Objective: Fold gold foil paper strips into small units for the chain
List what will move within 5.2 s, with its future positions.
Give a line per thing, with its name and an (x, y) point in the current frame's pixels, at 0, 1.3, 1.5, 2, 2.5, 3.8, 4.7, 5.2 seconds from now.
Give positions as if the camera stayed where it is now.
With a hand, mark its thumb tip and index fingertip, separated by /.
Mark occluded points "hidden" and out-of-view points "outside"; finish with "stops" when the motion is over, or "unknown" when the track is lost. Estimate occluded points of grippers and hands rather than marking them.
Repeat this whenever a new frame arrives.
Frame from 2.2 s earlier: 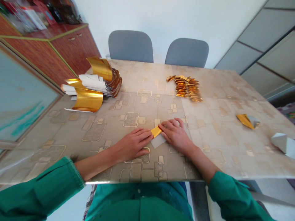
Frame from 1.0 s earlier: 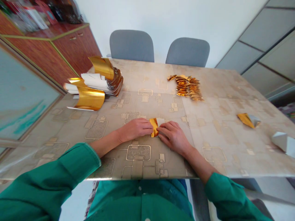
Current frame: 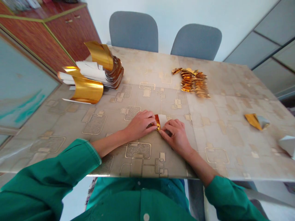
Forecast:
left hand: (158, 127)/(154, 127) (158, 126)/(153, 125) (158, 125)/(152, 125) (153, 126)/(152, 126) (153, 125)/(156, 123) (148, 132)/(155, 129) (156, 131)/(158, 129) (154, 127)/(156, 127)
right hand: (160, 131)/(162, 133) (160, 133)/(158, 133) (160, 134)/(158, 133) (160, 136)/(157, 132) (160, 136)/(157, 132) (157, 142)/(156, 131) (163, 135)/(162, 132) (165, 129)/(162, 130)

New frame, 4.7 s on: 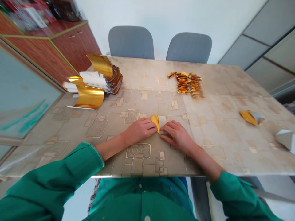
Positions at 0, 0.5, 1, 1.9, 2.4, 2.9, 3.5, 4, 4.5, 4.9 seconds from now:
left hand: (155, 131)/(156, 130) (152, 128)/(154, 128) (151, 137)/(156, 131) (151, 136)/(157, 132) (150, 137)/(158, 133) (152, 136)/(157, 133) (149, 130)/(151, 129) (144, 131)/(151, 129) (146, 126)/(149, 126) (148, 126)/(151, 126)
right hand: (161, 135)/(160, 132) (163, 129)/(161, 130) (159, 129)/(161, 130) (159, 128)/(162, 129) (159, 128)/(162, 125) (164, 126)/(165, 124) (160, 134)/(158, 130) (161, 133)/(158, 131) (162, 133)/(157, 121) (161, 130)/(160, 131)

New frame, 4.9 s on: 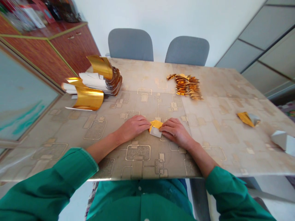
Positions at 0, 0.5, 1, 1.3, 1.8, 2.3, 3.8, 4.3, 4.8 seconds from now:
left hand: (148, 128)/(151, 128) (152, 134)/(152, 132) (158, 136)/(151, 133) (155, 133)/(151, 133) stops
right hand: (161, 132)/(160, 132) (159, 136)/(159, 136) (159, 134)/(161, 134) (160, 134)/(161, 135) (159, 132)/(160, 132) (158, 132)/(160, 133) (165, 138)/(159, 136) stops

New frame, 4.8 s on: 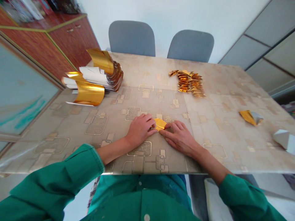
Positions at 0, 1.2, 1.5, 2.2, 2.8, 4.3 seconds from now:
left hand: (157, 130)/(153, 127) (149, 144)/(154, 133) (149, 134)/(154, 131) (156, 127)/(155, 128) (152, 132)/(156, 131) (152, 132)/(156, 131)
right hand: (165, 137)/(160, 132) (166, 137)/(160, 132) (167, 129)/(160, 127) (162, 133)/(157, 126) (161, 130)/(159, 131) (159, 126)/(161, 126)

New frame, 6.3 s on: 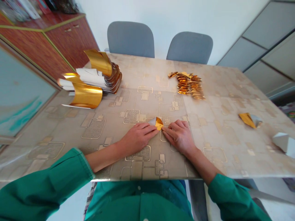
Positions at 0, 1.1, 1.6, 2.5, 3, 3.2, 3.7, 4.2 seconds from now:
small gold foil paper piece: (157, 123) (155, 125) (154, 126) (152, 126) (153, 127) (153, 128) (153, 128) (153, 125)
left hand: (151, 136)/(158, 132) (148, 132)/(153, 133) (146, 131)/(149, 130) (138, 130)/(145, 129) (147, 129)/(145, 130) (146, 130)/(148, 130) (146, 130)/(148, 130) (148, 129)/(149, 127)
right hand: (164, 131)/(162, 131) (164, 132)/(158, 129) (161, 134)/(155, 132) (152, 145)/(149, 133) (162, 125)/(157, 124) (158, 128)/(154, 130) (158, 133)/(156, 131) (158, 129)/(157, 130)

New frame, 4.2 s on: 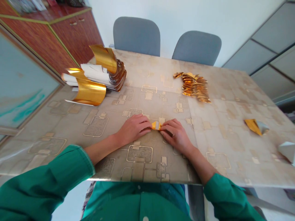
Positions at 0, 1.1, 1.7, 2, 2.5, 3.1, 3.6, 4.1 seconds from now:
left hand: (151, 130)/(151, 128) (148, 124)/(145, 125) (153, 128)/(158, 127) (152, 126)/(155, 126) (153, 129)/(157, 129) (144, 130)/(153, 129) (146, 131)/(153, 130) (147, 133)/(153, 130)
right hand: (161, 131)/(159, 131) (162, 126)/(162, 127) (160, 126)/(158, 123) (161, 126)/(158, 123) (159, 128)/(159, 130) (161, 126)/(159, 127) (161, 126)/(157, 124) (161, 126)/(159, 123)

